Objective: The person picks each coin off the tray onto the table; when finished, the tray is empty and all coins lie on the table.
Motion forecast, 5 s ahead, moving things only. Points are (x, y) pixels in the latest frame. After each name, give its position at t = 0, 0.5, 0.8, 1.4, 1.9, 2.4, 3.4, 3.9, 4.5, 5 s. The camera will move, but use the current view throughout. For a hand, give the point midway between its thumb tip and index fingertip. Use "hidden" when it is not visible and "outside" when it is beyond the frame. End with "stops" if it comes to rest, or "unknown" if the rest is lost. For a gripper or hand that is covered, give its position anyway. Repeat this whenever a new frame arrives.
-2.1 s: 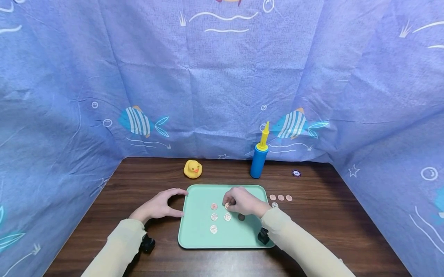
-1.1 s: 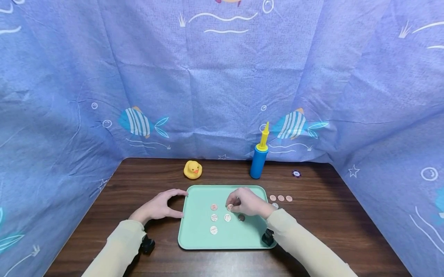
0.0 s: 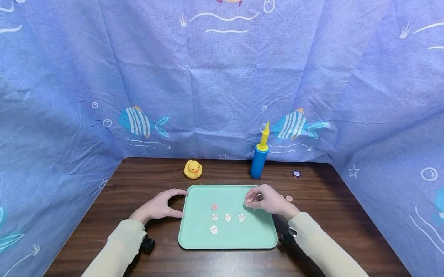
copper coin: (248, 202) (265, 198) (272, 200) (283, 206) (284, 207) (283, 207) (283, 206) (283, 206) hidden hidden
right hand: (246, 205) (265, 202) (272, 203) (284, 208) (284, 209) (284, 209) (284, 208) (284, 206) (263, 199) (238, 202)

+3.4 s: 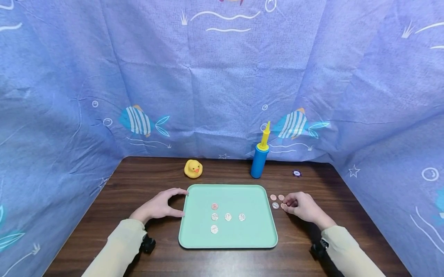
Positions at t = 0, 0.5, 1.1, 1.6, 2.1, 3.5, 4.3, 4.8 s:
right hand: (284, 208) (284, 206) (263, 199) (238, 202) (222, 206) (212, 209) stops

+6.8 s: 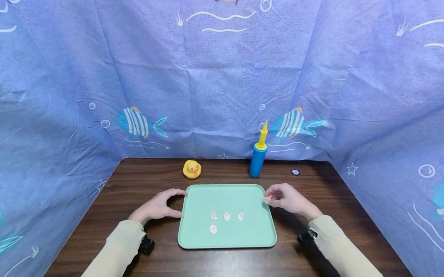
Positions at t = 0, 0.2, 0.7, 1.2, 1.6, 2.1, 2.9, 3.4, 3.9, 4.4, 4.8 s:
copper coin: (267, 199) (273, 199) (287, 202) (292, 205) (292, 206) (291, 206) hidden hidden (291, 206) stops
right hand: (267, 202) (273, 202) (286, 205) (291, 208) (292, 208) (292, 208) (278, 199) (253, 208) (242, 219) (238, 220) (238, 220)

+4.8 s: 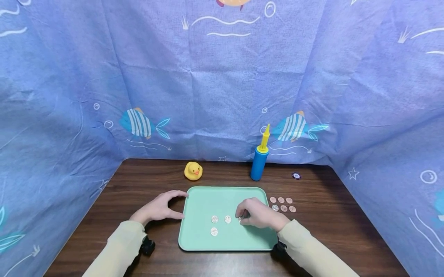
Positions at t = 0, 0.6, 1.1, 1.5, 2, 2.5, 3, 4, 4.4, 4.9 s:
silver coin: (240, 220) (240, 219) (241, 219) (244, 218) (246, 218) (259, 212) (276, 210) (279, 219) stops
right hand: (239, 222) (239, 222) (240, 223) (242, 221) (245, 221) (258, 214) (276, 212) (281, 220) stops

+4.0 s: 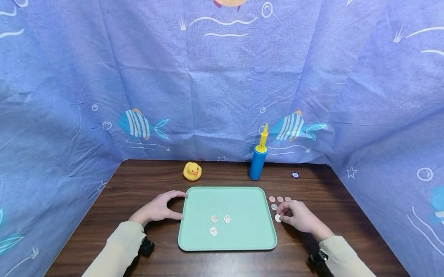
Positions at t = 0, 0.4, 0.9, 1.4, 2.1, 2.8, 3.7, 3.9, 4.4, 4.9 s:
right hand: (280, 219) (280, 221) (279, 221) (278, 219) (277, 216) (249, 214) (226, 221) stops

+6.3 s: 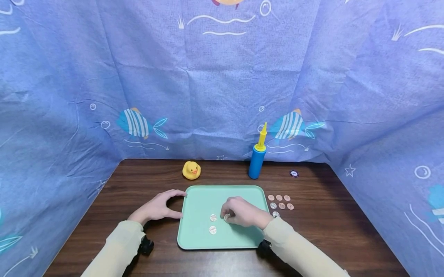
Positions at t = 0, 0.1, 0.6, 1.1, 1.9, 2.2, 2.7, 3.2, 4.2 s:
silver coin: (226, 217) (227, 217) (231, 218) (243, 215) (268, 209) (277, 209) (286, 213) stops
right hand: (224, 220) (224, 220) (230, 221) (242, 218) (268, 212) (279, 211) (286, 215) stops

